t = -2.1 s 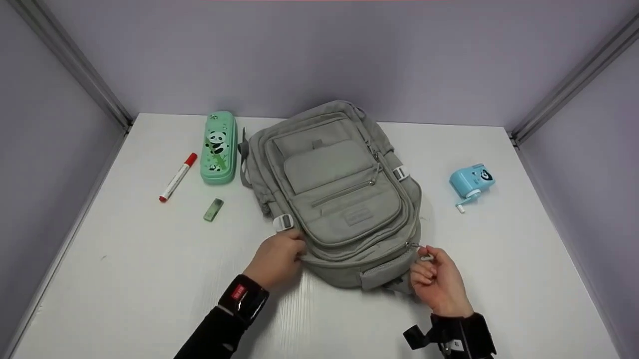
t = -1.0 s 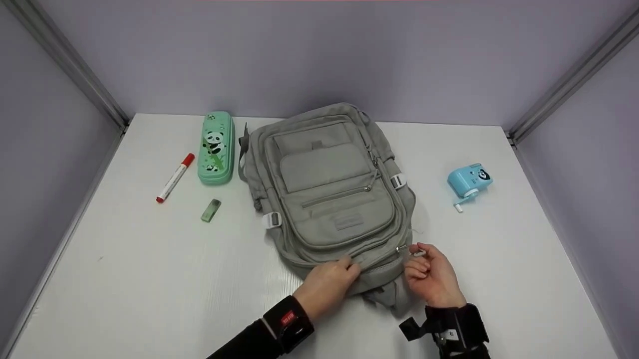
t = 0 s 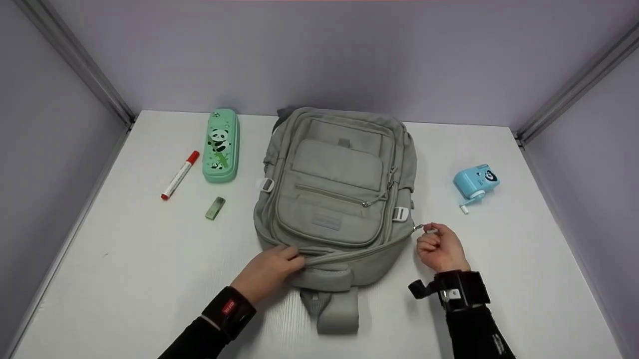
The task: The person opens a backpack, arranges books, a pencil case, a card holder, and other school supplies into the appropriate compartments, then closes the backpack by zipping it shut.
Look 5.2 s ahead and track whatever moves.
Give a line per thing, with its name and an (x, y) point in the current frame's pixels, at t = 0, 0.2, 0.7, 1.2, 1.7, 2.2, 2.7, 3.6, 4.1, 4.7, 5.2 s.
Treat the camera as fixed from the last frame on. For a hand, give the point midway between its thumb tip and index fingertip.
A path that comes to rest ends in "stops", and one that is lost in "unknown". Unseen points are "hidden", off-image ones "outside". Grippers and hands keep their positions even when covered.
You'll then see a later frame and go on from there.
gray backpack: (337, 195) (338, 195) (337, 195) (337, 194) (337, 194) (341, 190) (347, 187) (348, 187) (355, 189) stops
left hand: (297, 267) (295, 269) (296, 268) (295, 264) (341, 283) (306, 255) (280, 234) (322, 264) (307, 253) (365, 237) (384, 237)
right hand: (429, 225) (425, 211) (418, 191) (418, 189) (404, 184) (409, 206) (395, 235) (418, 234) (406, 255) (398, 252) (391, 256)

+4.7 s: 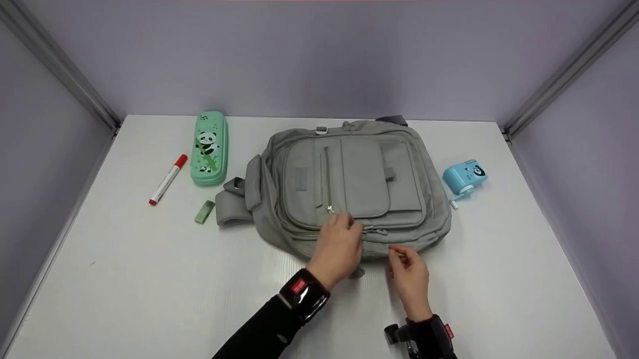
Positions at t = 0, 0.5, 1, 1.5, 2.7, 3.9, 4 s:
left hand: (355, 236) (375, 235) (375, 238) (338, 238) (277, 211) (318, 261) (323, 262)
right hand: (389, 249) (382, 254) (382, 255) (383, 254) (379, 254) (398, 223) (401, 221)

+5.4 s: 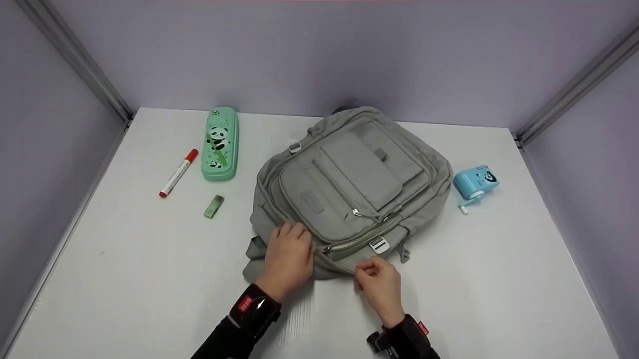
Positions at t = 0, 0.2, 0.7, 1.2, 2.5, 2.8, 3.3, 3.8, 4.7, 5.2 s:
left hand: (309, 245) (314, 249) (300, 238) (268, 203) (325, 255) (331, 251) (278, 241) (272, 193) (271, 149) (238, 164)
right hand: (355, 269) (350, 258) (341, 253) (343, 258) (367, 239) (343, 248) (345, 249) (347, 252) (349, 250) (376, 245)

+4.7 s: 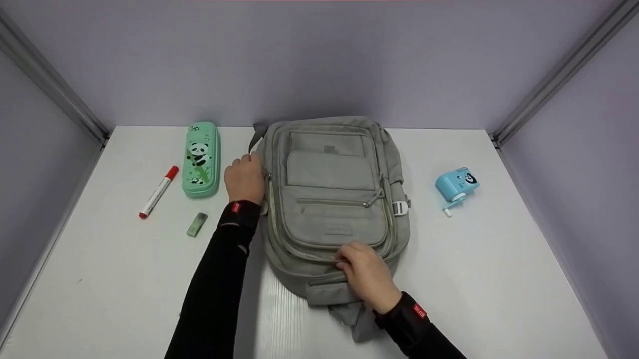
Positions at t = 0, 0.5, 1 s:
left hand: (254, 164) (221, 180) (204, 181)
right hand: (337, 262) (363, 255) (375, 210)

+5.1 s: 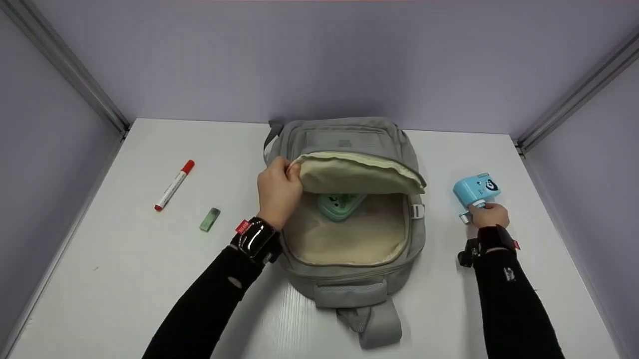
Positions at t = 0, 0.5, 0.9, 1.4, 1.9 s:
blue crank pencil sharpener: (476, 191) (476, 191) (479, 191) (471, 200) (386, 232)
right hand: (477, 208) (473, 207) (471, 204) (478, 221) (401, 250)

